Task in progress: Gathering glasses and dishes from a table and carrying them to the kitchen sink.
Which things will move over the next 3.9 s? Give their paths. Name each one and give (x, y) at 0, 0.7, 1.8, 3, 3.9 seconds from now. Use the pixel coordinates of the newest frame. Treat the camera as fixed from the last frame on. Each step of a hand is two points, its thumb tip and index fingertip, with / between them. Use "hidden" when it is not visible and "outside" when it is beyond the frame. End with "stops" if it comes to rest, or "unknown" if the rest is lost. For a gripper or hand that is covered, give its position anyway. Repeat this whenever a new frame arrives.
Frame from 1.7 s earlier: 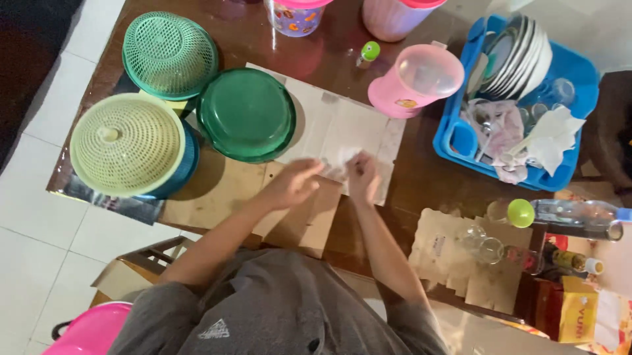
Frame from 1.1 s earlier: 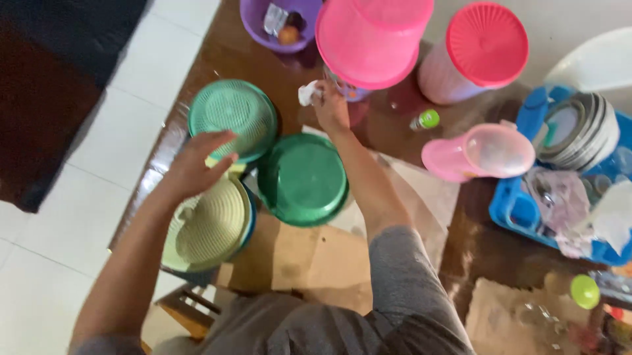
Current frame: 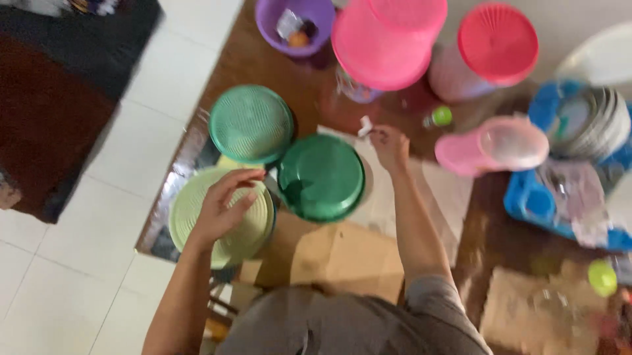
crumpled white tissue: (365, 126) (416, 223) (389, 329) (319, 246) (333, 251)
left hand: (257, 194)/(261, 173) (348, 299)/(343, 249) (328, 287)/(305, 270) (301, 300)/(290, 272) (288, 293)/(277, 269)
right hand: (366, 138)/(367, 135) (421, 230)/(422, 224) (396, 332)/(392, 325) (326, 247)/(325, 241) (337, 253)/(338, 250)

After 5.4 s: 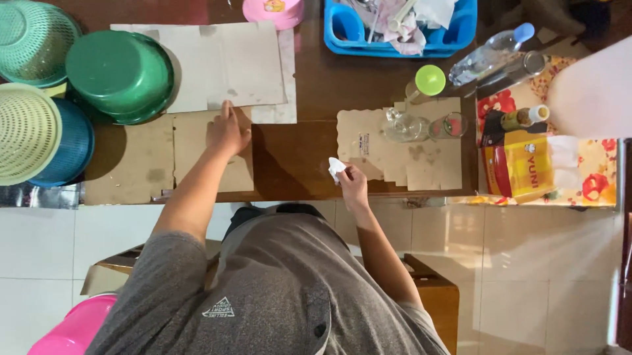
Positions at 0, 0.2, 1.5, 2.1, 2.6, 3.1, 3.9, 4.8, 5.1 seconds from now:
crumpled white tissue: (336, 169) (314, 175) (324, 154) (266, 185) (165, 124) (156, 178) (253, 187) (323, 203) (354, 195)
left hand: (248, 131)/(227, 105) (250, 145)/(232, 114) (248, 186)/(241, 169) (220, 191)/(218, 178) (136, 203)/(130, 190) (137, 194)/(131, 185) (164, 193)/(144, 185) (315, 205)/(318, 201) (344, 196)/(348, 195)
right hand: (338, 170)/(335, 163) (325, 174)/(321, 168) (328, 156)/(324, 156) (268, 189)/(270, 181) (171, 127)/(169, 121) (160, 181)/(163, 173) (264, 189)/(256, 187) (327, 213)/(325, 200) (355, 204)/(353, 192)

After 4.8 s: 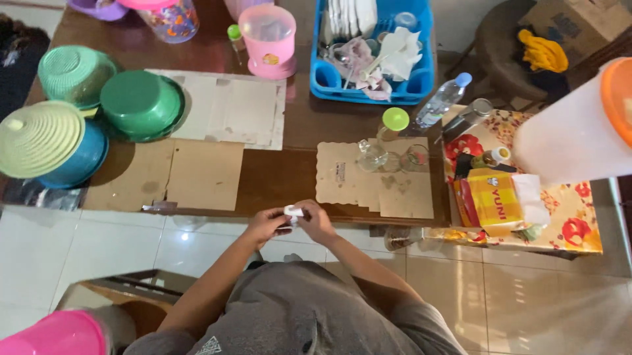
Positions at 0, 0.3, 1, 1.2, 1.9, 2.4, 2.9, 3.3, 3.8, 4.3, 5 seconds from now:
crumpled white tissue: (293, 212) (322, 204) (293, 175) (286, 159) (293, 118) (283, 110) (291, 96) (284, 166) (290, 169) (297, 225) (197, 306)
left hand: (287, 214)/(291, 212) (313, 205)/(318, 205) (268, 171)/(272, 171) (244, 153)/(243, 150) (235, 127)/(232, 109) (237, 128)/(228, 102) (238, 128)/(229, 103) (242, 136)/(236, 112) (252, 212)/(254, 195) (259, 268)/(258, 253) (162, 330)/(166, 316)
right hand: (296, 220)/(294, 208) (322, 211)/(321, 200) (297, 178)/(298, 173) (295, 161)/(293, 160) (295, 118)/(298, 117) (286, 111)/(288, 110) (294, 103)/(294, 99) (287, 168)/(290, 165) (294, 173)/(294, 170) (302, 229)/(302, 221) (198, 313)/(193, 306)

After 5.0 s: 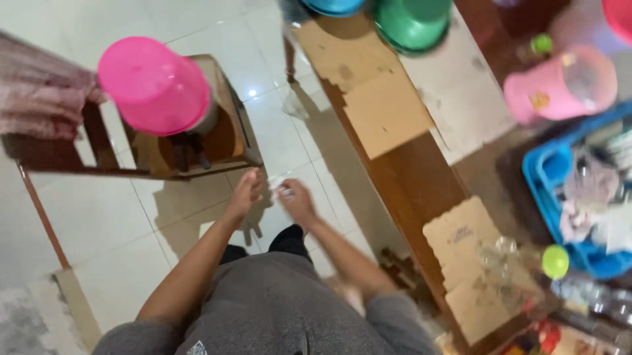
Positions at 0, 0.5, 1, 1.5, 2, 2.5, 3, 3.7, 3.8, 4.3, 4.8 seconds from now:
crumpled white tissue: (282, 190) (206, 196) outside outside outside outside outside outside outside outside outside
left hand: (252, 177)/(259, 169) (31, 229)/(90, 205) outside outside outside outside outside outside outside outside outside
right hand: (278, 196)/(280, 187) (201, 202)/(202, 195) outside outside outside outside outside outside outside outside outside

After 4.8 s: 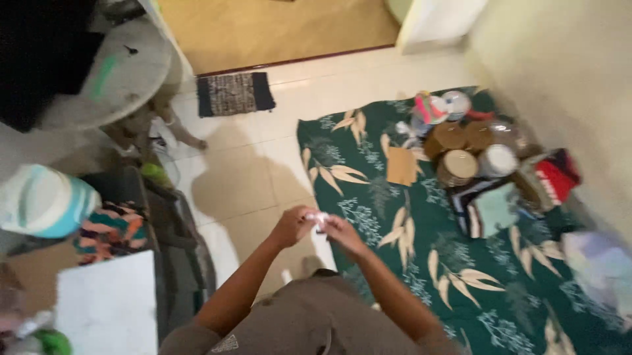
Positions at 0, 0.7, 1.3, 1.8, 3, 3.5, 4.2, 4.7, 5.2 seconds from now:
crumpled white tissue: (318, 220) (244, 41) outside outside outside outside outside outside outside
left hand: (315, 224)/(318, 218) (240, 39)/(240, 39) outside outside outside outside outside outside outside
right hand: (324, 224)/(319, 221) (336, 43)/(335, 43) outside outside outside outside outside outside outside

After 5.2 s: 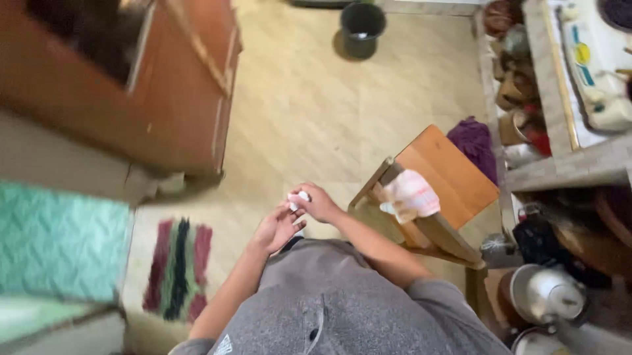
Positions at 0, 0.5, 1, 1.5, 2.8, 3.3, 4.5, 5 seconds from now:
crumpled white tissue: (298, 200) (350, 96) (366, 9) outside hidden hidden hidden hidden
left hand: (286, 201)/(295, 196) (339, 93)/(347, 95) (363, 17)/(363, 16) outside outside outside outside outside
right hand: (294, 195)/(293, 192) (361, 82)/(352, 92) outside/(365, 6) outside outside outside outside outside

